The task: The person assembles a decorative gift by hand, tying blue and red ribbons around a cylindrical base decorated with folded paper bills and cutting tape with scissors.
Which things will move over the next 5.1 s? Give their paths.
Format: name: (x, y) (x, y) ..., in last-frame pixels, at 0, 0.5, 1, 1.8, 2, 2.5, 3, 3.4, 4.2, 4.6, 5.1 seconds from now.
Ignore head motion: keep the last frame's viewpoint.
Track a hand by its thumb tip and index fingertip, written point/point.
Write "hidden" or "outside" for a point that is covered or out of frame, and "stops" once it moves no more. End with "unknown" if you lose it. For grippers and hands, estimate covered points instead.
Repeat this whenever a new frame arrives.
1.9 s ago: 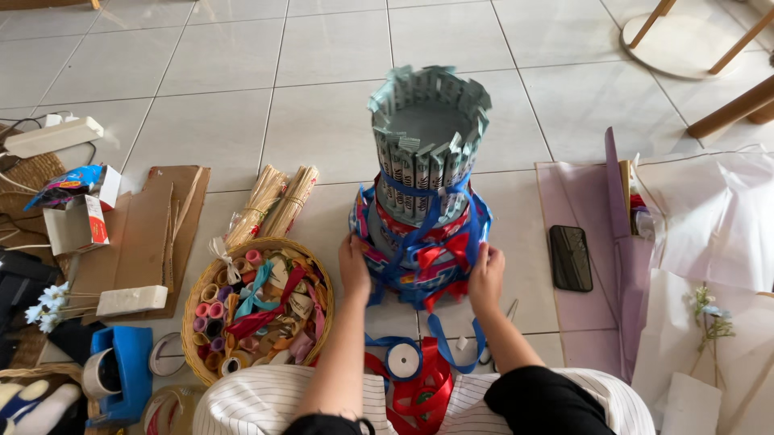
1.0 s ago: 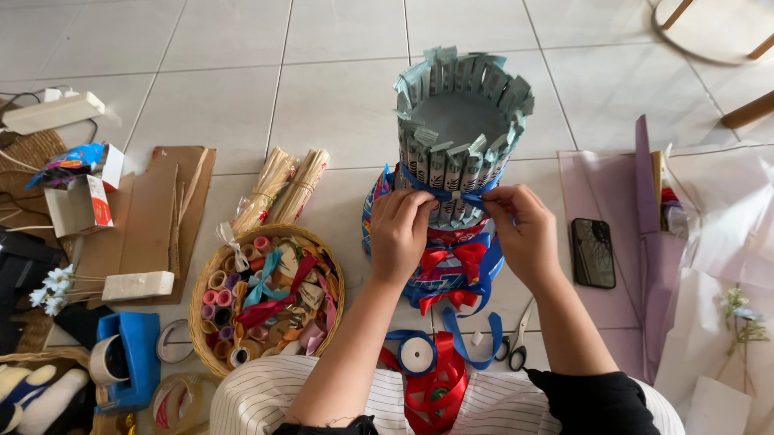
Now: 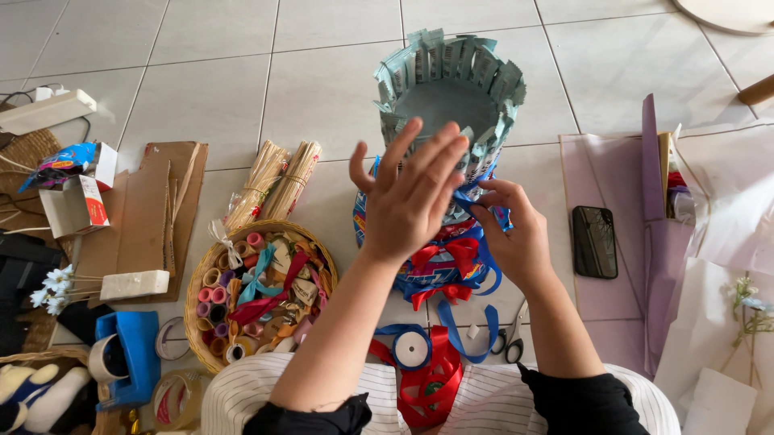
blue satin ribbon: (472, 196) (439, 191) (439, 191) (439, 191) (439, 191) (439, 191) (439, 191) (439, 191) (445, 207) stops
left hand: (462, 175)/(466, 137) (447, 141)/(459, 115) (426, 138)/(413, 80) outside/(307, 424) outside outside/(281, 432) (373, 219)/(351, 176) (426, 215)/(381, 160) (438, 220)/(431, 207) (436, 211)/(442, 207) (437, 212)/(447, 201)
right hand: (479, 209)/(485, 181) (647, 280)/(696, 215) unknown

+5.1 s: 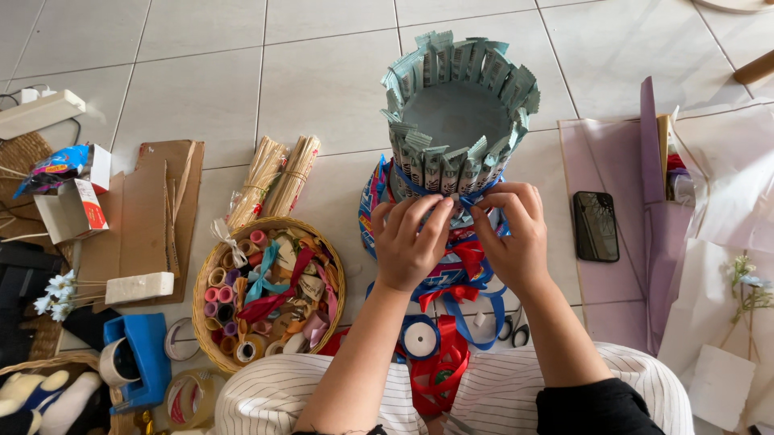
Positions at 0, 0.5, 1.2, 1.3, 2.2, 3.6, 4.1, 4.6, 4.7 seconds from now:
blue satin ribbon: (460, 201) (463, 197) (465, 198) (465, 198) (465, 195) (467, 193) (467, 194) (467, 195) (476, 195)
left hand: (447, 205)/(457, 194) (447, 201)/(454, 195) (451, 201)/(454, 200) (452, 199)/(454, 199) (453, 193)/(454, 194) (457, 189)/(457, 192) (457, 191)/(455, 193) (453, 195)/(454, 195) (461, 193)/(463, 194)

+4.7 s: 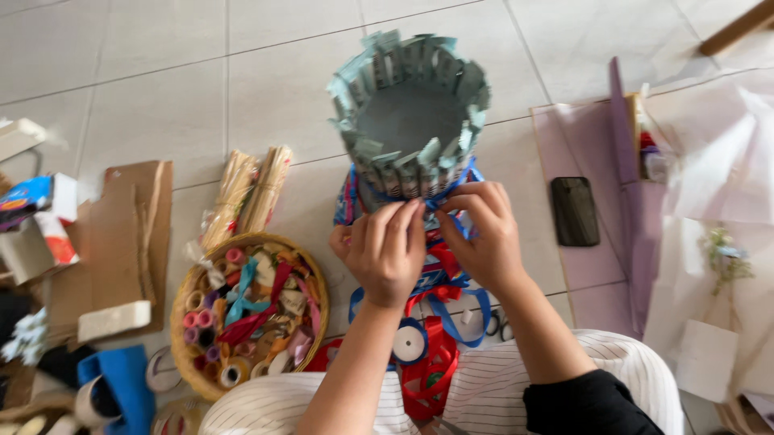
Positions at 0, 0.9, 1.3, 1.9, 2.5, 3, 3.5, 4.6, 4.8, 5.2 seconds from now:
blue satin ribbon: (431, 203) (435, 208) (428, 209) (421, 216) (394, 253) (396, 226) (403, 214) (409, 215) (408, 216) (393, 285)
large black-handled scissors: hidden hidden hidden hidden hidden outside outside (572, 369) (627, 343) (646, 343)
left hand: (417, 202)/(418, 203) (409, 210)/(405, 212) (407, 210)/(404, 207) (418, 226)/(414, 224) (382, 290)/(382, 292) (380, 342)/(371, 336) (352, 326)/(354, 320) (350, 321)/(355, 330) (342, 317)/(353, 327) (411, 365)/(412, 360)
right hand: (439, 209)/(445, 209) (433, 213)/(438, 212) (433, 214)/(435, 211) (435, 213)/(435, 208) (410, 233)/(410, 208) (413, 232)/(411, 219) (507, 366)/(507, 353) (610, 406)/(616, 386) (576, 378)/(570, 368) (580, 374)/(587, 354)

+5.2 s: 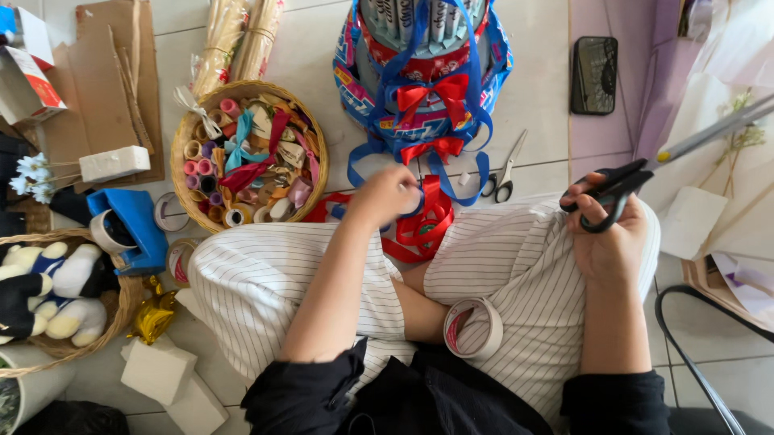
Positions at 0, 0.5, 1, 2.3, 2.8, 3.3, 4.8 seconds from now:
large black-handled scissors: (653, 166) (641, 166) (573, 306) (521, 319) (519, 319) (520, 320) (405, 217)
white tape roll with red-printed core: (473, 329) (477, 319) (455, 325) (459, 318) (462, 317) (463, 317) (485, 322)
left hand: (414, 195)/(415, 194) (494, 349)/(481, 284) (468, 351)/(473, 302) (466, 339)/(474, 289) (467, 339)/(475, 290) (468, 339)/(476, 290) (463, 311)/(491, 254)
right hand: (579, 197)/(590, 182) (577, 202)/(585, 189) (579, 370)/(620, 354) (529, 370)/(573, 355) (526, 371)/(572, 357) (528, 369)/(570, 357) (495, 269)/(494, 260)

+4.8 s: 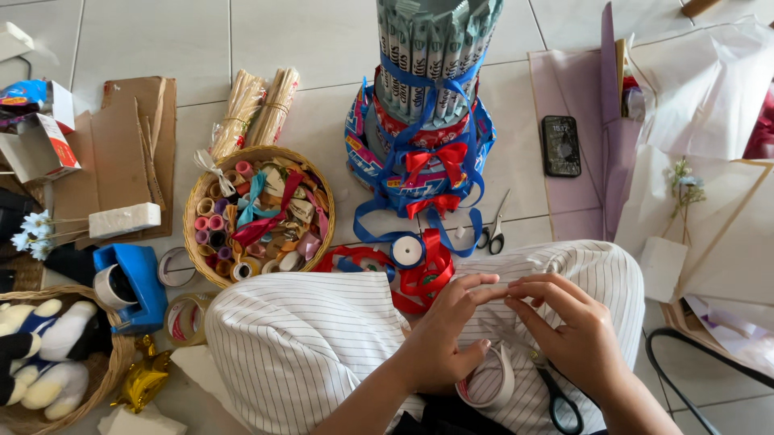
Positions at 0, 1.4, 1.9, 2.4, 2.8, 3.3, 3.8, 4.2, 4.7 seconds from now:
left hand: (484, 344)/(506, 290) (417, 103)/(425, 102) (425, 102)/(426, 99) (425, 102)/(431, 99) (412, 100)/(434, 98) (413, 99)/(436, 93) (411, 101)/(436, 93) (419, 98)/(435, 96) (433, 100)/(440, 91)
right hand: (510, 304)/(508, 295) (457, 92)/(461, 93) (450, 88)/(455, 89) (450, 86)/(460, 88) (449, 84)/(459, 85) (452, 83)/(458, 86) (460, 84)/(476, 79) (463, 84)/(472, 86) (516, 117)/(520, 108)

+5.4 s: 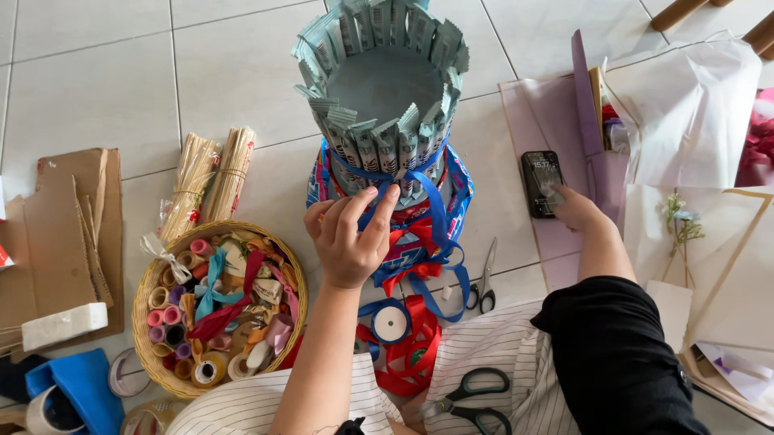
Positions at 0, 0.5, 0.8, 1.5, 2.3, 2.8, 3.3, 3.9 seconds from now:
blue satin ribbon: (397, 178) (394, 177) (393, 176) (390, 175) (410, 177) stops
left hand: (381, 207)/(397, 193) (377, 204)/(390, 190) (379, 202)/(393, 190) (377, 197)/(390, 184) (392, 186)/(403, 171) (395, 184)/(406, 169) (396, 182)/(405, 173) (402, 173)/(395, 172)
right hand: (558, 215)/(555, 192) (561, 194)/(549, 183) (559, 193)/(548, 176) (562, 179)/(554, 171) (432, 188)/(433, 170) (427, 189)/(428, 172) (429, 188)/(428, 171) (438, 183)/(440, 166)

